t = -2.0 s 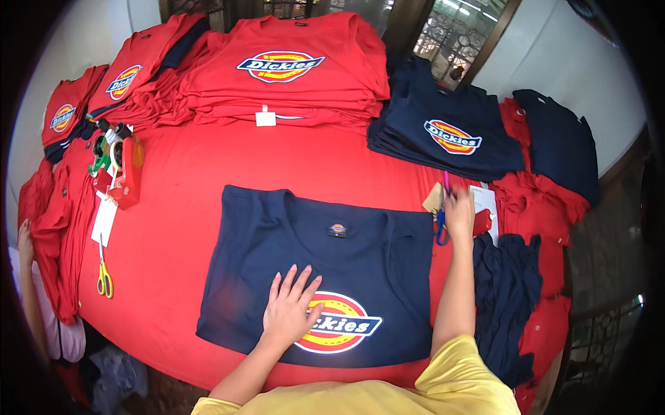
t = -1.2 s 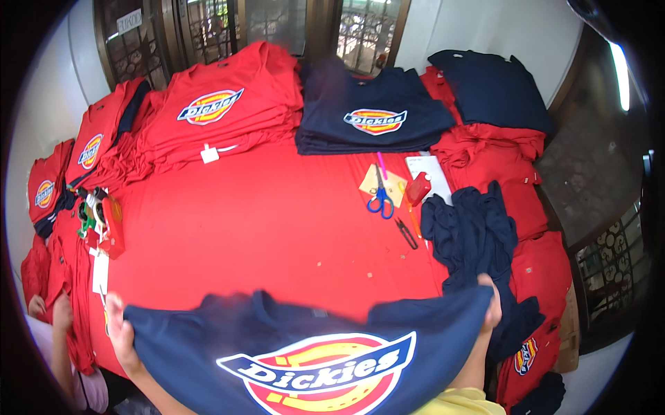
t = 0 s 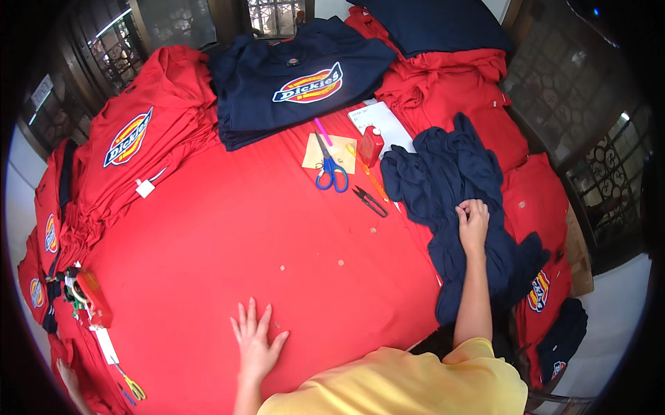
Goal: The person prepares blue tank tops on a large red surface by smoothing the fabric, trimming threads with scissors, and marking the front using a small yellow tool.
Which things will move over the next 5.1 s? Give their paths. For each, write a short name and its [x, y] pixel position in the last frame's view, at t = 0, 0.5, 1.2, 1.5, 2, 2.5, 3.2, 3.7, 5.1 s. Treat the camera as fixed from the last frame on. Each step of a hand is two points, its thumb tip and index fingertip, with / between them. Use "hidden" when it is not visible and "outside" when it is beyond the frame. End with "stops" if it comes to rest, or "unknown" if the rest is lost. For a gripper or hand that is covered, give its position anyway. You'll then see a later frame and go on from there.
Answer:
navy Dickies tank top: [457, 197] [482, 217] [272, 392] [275, 390] [277, 387] [279, 388] [283, 380] outside hidden
left hand: [284, 334]/[266, 309] [291, 318]/[285, 300] [204, 376]/[199, 363] [206, 376]/[202, 372] [201, 376]/[198, 372] [199, 376]/[197, 372] [212, 367]/[198, 362] [294, 389]/[285, 378] outside
right hand: [457, 208]/[462, 207] [503, 194]/[509, 191] [318, 345]/[314, 331] [323, 339]/[316, 325] [318, 345]/[291, 342] [285, 370]/[269, 371] [267, 359]/[270, 342] [405, 321]/[409, 322] outside

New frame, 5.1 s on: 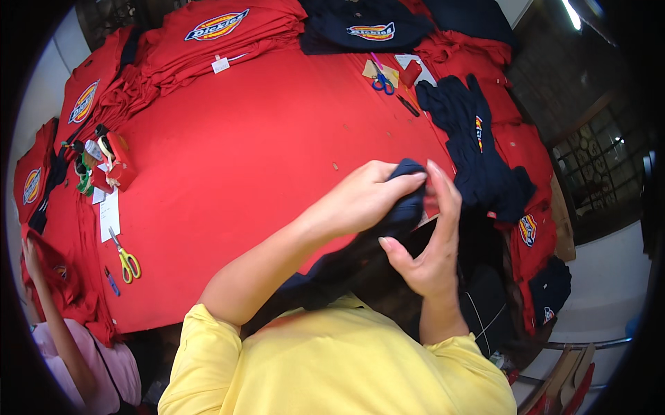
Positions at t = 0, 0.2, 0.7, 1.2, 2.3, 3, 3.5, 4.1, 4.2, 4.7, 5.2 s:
navy Dickies tank top: [379, 233] [444, 234] [374, 250] [336, 262] [332, 253] [317, 257] [293, 214] stops
left hand: [421, 182]/[414, 200] [470, 199]/[467, 214] [334, 238]/[345, 223] [235, 317]/[261, 295] [235, 311]/[229, 302] [170, 374]/[158, 368] [209, 165]/[202, 160] [211, 156]/[205, 155] [210, 156]/[207, 154] [207, 153]/[207, 155] [204, 154]/[201, 154]
right hand: [390, 235]/[435, 170] [426, 249]/[480, 214] [441, 262]/[427, 249] [417, 199]/[395, 199] [412, 188]/[407, 167] [490, 126]/[484, 128] [316, 115]/[310, 109] [309, 117]/[312, 113] [312, 116]/[310, 113] [306, 113]/[311, 112] [314, 111]/[319, 112]

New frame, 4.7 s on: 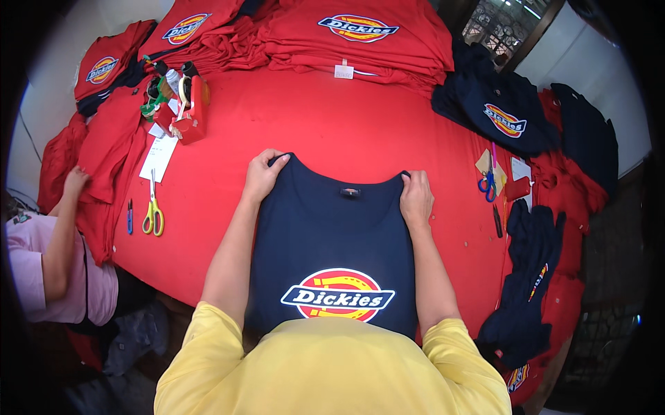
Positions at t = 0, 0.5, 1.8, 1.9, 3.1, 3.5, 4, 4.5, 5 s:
left hand: [287, 158]/[285, 159] [284, 158]/[281, 155] [293, 160]/[280, 159] [293, 160]/[280, 160] [266, 238]/[277, 237] [260, 237]/[272, 235] [275, 165]/[274, 162] [269, 167]/[262, 163] [255, 299]/[245, 285]
right hand: [405, 176]/[411, 177] [413, 178]/[417, 180] [410, 175]/[413, 173] [409, 176]/[412, 173] [413, 245]/[405, 243] [414, 248]/[406, 245] [431, 180]/[430, 177] [417, 176]/[419, 176] [286, 175]/[270, 163]

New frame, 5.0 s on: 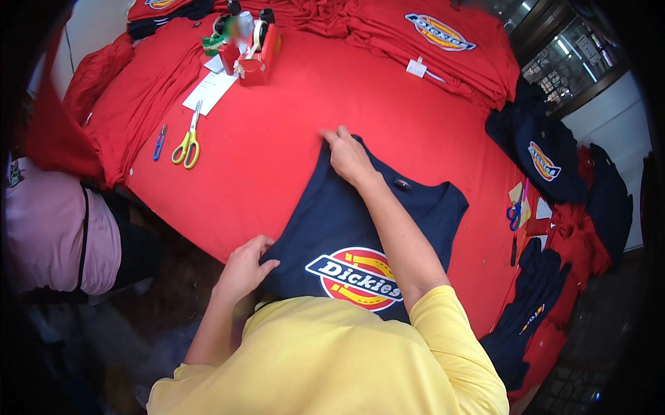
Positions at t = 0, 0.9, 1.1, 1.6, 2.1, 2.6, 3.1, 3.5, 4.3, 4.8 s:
navy Dickies tank top: [359, 254] [375, 263] [378, 260] [375, 261] [372, 261] [377, 236] [384, 231] [377, 235] [366, 243] [369, 233]
left hand: [276, 261]/[270, 244] [288, 273]/[299, 264] [292, 279]/[302, 269] [293, 289]/[299, 276] [295, 246]/[288, 252] [328, 180]/[322, 177] [332, 182]/[325, 178] [368, 211]/[379, 196] [320, 238]/[336, 232] [384, 260]/[387, 249]
right hand: [341, 147]/[327, 130] [364, 272]/[357, 259] [331, 288]/[328, 274] [323, 303]/[327, 299] [435, 259]/[445, 255] [462, 202]/[467, 201] [456, 193]/[459, 193] [386, 219]/[389, 218] [435, 238]/[430, 230] [402, 255]/[400, 246]

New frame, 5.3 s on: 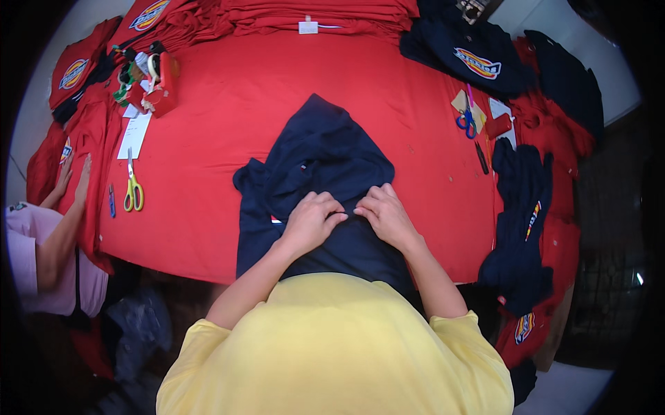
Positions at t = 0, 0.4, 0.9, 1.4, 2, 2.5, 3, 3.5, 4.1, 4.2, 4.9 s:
navy Dickies tank top: [320, 197] [324, 205] [324, 158] [328, 181] [324, 186] [329, 175] [334, 174] [335, 157] [357, 154] [324, 108] [309, 164]
left hand: [341, 219]/[338, 213] [248, 153]/[249, 151] [235, 73]/[236, 71] [230, 140]/[225, 142] [218, 192]/[220, 197] [247, 178]/[240, 154] [341, 235]/[341, 230] [171, 94]/[174, 86] [109, 39]/[118, 17] unknown
right hand: [358, 211]/[361, 209] [389, 183]/[389, 182] [472, 95]/[461, 71] [421, 161]/[417, 155] [420, 205]/[424, 201] [430, 178]/[430, 165] [341, 258]/[339, 244] [446, 208]/[441, 203] [558, 97]/[549, 84] [560, 73]/[552, 61] [425, 230]/[418, 229]

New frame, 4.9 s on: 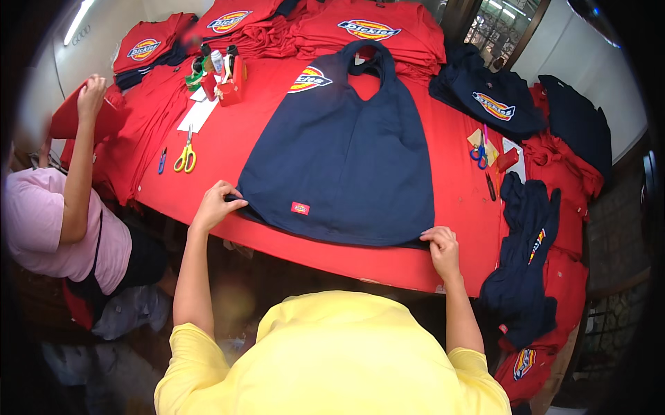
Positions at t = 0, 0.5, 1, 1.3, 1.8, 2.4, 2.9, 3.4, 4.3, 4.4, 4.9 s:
navy Dickies tank top: [343, 161] [338, 162] [333, 157] [336, 157] [341, 159] [330, 141] [330, 144] [332, 142] [330, 144] [332, 145] [336, 143]
blue-handled scissors: [480, 151] [480, 151] [480, 151] [480, 151] [480, 151] [483, 151] [414, 159] [352, 189] [395, 181] [441, 169] [479, 164]
left hand: [240, 201]/[235, 196] [248, 191]/[238, 187] [330, 215]/[324, 190] [331, 218]/[324, 191] [327, 203]/[327, 196] [311, 138]/[309, 137] [317, 151]/[321, 144] [334, 156]/[336, 144] [333, 170]/[334, 159] [332, 183]/[335, 167] [282, 203]/[284, 175]
right hand: [433, 238]/[427, 236] [424, 215]/[425, 211] [348, 206]/[345, 200] [339, 204]/[340, 201] [447, 182]/[443, 178] [479, 158]/[484, 157] [419, 181]/[417, 166] [357, 225]/[366, 201] [404, 197]/[405, 184] [445, 183]/[445, 176] [452, 175]/[458, 174]

